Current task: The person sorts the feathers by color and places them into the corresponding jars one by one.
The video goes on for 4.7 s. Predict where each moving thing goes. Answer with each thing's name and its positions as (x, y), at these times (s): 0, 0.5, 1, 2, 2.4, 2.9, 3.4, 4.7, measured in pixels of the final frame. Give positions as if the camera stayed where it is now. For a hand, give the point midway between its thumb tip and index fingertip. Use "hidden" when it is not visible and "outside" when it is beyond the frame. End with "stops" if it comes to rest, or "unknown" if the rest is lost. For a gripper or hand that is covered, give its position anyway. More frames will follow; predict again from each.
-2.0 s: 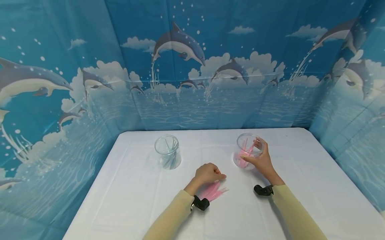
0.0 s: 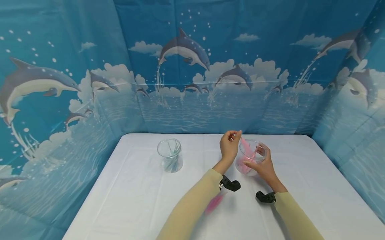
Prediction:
pink feather: hidden hidden (212, 196) (209, 199) (209, 191) (230, 155) (247, 143) hidden
left hand: (246, 133) (239, 143) (227, 175) (224, 191) (223, 181) (239, 145) (250, 131) (233, 191)

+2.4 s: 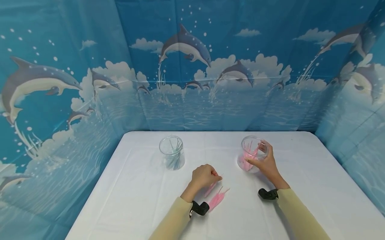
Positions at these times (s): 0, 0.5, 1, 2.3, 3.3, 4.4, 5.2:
pink feather: (211, 189) (232, 152) (249, 141) hidden hidden hidden hidden
pink feather: (218, 200) (218, 200) (218, 200) (218, 200) (220, 193) (250, 141) hidden
left hand: (225, 179) (240, 143) (252, 129) (235, 188) (240, 184) (246, 126) (236, 156)

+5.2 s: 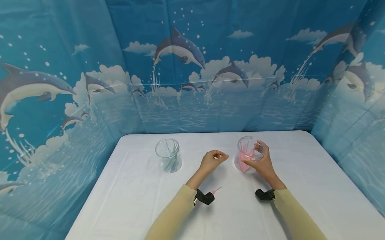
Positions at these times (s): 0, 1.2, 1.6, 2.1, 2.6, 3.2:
pink feather: (213, 193) hidden hidden (232, 152) (247, 143) hidden
left hand: (233, 156) (224, 190) (224, 181) (240, 139) (250, 128) (232, 142)

